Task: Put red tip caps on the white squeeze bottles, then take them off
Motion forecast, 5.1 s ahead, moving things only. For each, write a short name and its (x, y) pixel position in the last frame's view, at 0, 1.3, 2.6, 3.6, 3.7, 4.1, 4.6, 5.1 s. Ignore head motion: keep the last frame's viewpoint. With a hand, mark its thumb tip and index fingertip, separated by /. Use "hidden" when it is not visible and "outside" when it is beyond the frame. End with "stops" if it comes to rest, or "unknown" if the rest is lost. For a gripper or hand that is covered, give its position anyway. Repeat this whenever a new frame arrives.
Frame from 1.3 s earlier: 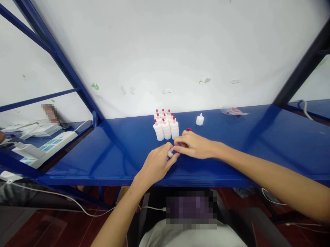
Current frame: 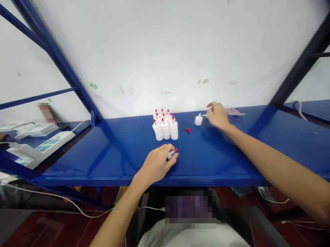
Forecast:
white nozzle cap: (171, 154) (170, 155) (171, 154) (172, 157) (171, 157) (172, 154) (182, 124) (197, 113)
red tip cap: (176, 150) (175, 150) hidden (190, 130) (190, 130) hidden hidden hidden
left hand: (177, 154)/(174, 156) (177, 154)/(172, 158) (176, 157)/(170, 158) (177, 157)/(170, 160) (177, 157)/(170, 160) (180, 156)/(172, 158) (168, 133)/(163, 129) (161, 128)/(154, 129)
right hand: (209, 110)/(206, 107) (196, 116)/(200, 121) (173, 151)/(178, 150) (192, 129)/(190, 130) (193, 129)/(190, 130) (184, 136)/(185, 140) (188, 120)/(191, 126) (201, 108)/(204, 112)

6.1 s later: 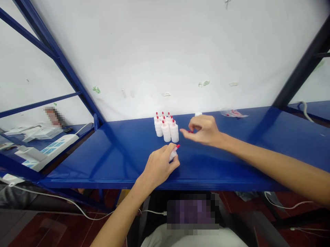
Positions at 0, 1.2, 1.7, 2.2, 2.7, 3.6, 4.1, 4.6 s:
white nozzle cap: (173, 154) (170, 157) (170, 156) (187, 130) (204, 123) stops
red tip cap: (178, 146) (193, 131) (192, 132) hidden hidden hidden hidden hidden
red tip cap: hidden hidden hidden (170, 149) (171, 147) (187, 132) (193, 126) (192, 132)
left hand: (175, 156)/(177, 152) (174, 158)/(173, 154) (175, 158)/(173, 153) (175, 155)/(170, 153) (171, 152)/(171, 155) (174, 157)/(171, 159) stops
right hand: (183, 131)/(193, 133) (195, 134)/(198, 134) (193, 132)/(195, 134) (192, 128)/(196, 134) (205, 119)/(209, 126) (176, 154)/(178, 150) (198, 129)/(193, 127) (195, 133)/(193, 133)

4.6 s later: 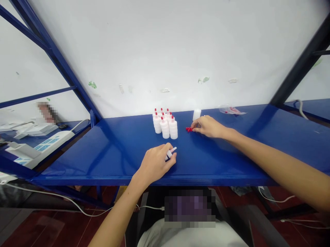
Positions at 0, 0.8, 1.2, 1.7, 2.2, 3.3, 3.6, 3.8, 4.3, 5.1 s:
white nozzle cap: (170, 154) (196, 115) (204, 118) stops
white nozzle cap: hidden (166, 154) (165, 151) (163, 148) (168, 150) (169, 154) (169, 154) (169, 154) (168, 153) (203, 113)
red tip cap: hidden (170, 150) (164, 146) (168, 142) (174, 143) (192, 127) (193, 128) (192, 128) hidden hidden
left hand: (175, 154)/(170, 156) (175, 150)/(168, 155) (161, 147)/(164, 158) (168, 145)/(169, 151) (174, 152)/(171, 154) (174, 153)/(171, 156) (175, 153)/(171, 156) (175, 153)/(171, 156) (176, 154)/(173, 153) (174, 150)/(172, 154)
right hand: (194, 130)/(192, 130) (200, 114)/(201, 119) (206, 114)/(207, 118) (202, 117)/(203, 121) (179, 146)/(179, 144) (195, 127)/(191, 129) (196, 127)/(192, 128) (196, 127)/(192, 128) (189, 129)/(191, 131) (206, 108)/(207, 111)

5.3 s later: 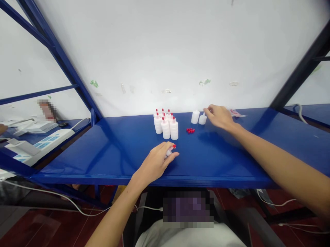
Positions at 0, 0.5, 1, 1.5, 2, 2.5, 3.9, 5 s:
white nozzle cap: (169, 151) (170, 153) (171, 154) (171, 156) (171, 155) (195, 115) (204, 115) (204, 115)
red tip cap: (174, 146) (178, 147) (188, 137) (195, 130) (193, 130) hidden hidden hidden
red tip cap: hidden hidden hidden hidden hidden (171, 149) (192, 126) hidden
left hand: (178, 153)/(177, 149) (180, 157)/(173, 157) (175, 154)/(175, 156) (178, 156)/(174, 160) (179, 156)/(176, 157) (172, 151)/(172, 153) (174, 154)/(173, 156) (178, 152)/(177, 147)
right hand: (205, 109)/(207, 113) (176, 151)/(180, 152) (182, 138)/(191, 144) (195, 131)/(199, 133) (192, 129)/(196, 132) (200, 114)/(199, 117) (192, 128)/(196, 132) (179, 146)/(184, 148)

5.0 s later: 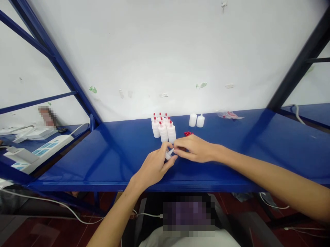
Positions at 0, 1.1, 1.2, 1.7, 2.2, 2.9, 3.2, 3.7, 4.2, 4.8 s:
white nozzle cap: (169, 154) (202, 116) stops
white nozzle cap: (163, 130) (163, 130) (163, 130) (163, 134) (163, 151) (174, 150) (180, 146) (177, 146) (160, 154) (162, 156)
stack of white nozzle caps: (164, 137) (164, 137) (164, 137) (164, 142) (160, 154) hidden hidden hidden (158, 159) (160, 160)
red tip cap: hidden hidden hidden (161, 128) (168, 144) (186, 135) (191, 132) (198, 128) (192, 132) (192, 131)
left hand: (176, 156)/(174, 152) (160, 125)/(158, 121) (162, 124)/(161, 122) (166, 129)/(164, 132) (172, 151)/(172, 152) (178, 152)/(173, 148) (183, 147)/(180, 136) (179, 147)/(177, 139) (166, 154)/(166, 148) (168, 155)/(169, 150)
right hand: (176, 151)/(182, 152) (203, 110)/(204, 112) (204, 109)/(204, 111) (192, 119)/(194, 125) (179, 151)/(179, 147) (178, 150)/(180, 147) (186, 140)/(190, 139) (201, 131)/(201, 133) (197, 133)/(194, 136) (196, 133)/(192, 135)

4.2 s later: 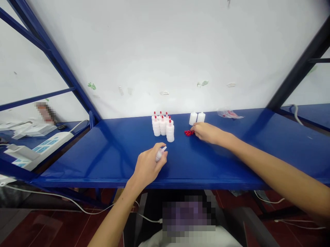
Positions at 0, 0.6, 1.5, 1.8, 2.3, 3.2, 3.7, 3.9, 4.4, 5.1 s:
white nozzle cap: (160, 153) (163, 155) (166, 157) (169, 160) (219, 238) (217, 224) (175, 159) (175, 149) (194, 125) (194, 128)
stack of white nozzle caps: (158, 157) (161, 159) (164, 160) (167, 163) hidden hidden (172, 161) (169, 156) (166, 152) (170, 156)
left hand: (166, 153)/(166, 147) (169, 154)/(169, 149) (171, 157)/(171, 151) (173, 160)/(174, 154) outside/(224, 241) (225, 241)/(217, 225) (178, 159)/(177, 155) (180, 155)/(176, 147) (175, 150)/(168, 159) (175, 155)/(173, 157)
right hand: (197, 132)/(194, 135) (195, 132)/(192, 134) (197, 130)/(193, 130) (197, 130)/(194, 130) (196, 130)/(194, 130) (193, 127)/(191, 129) (177, 156)/(179, 155) (178, 144)/(180, 146) (193, 124)/(197, 125) (174, 156)/(176, 155)

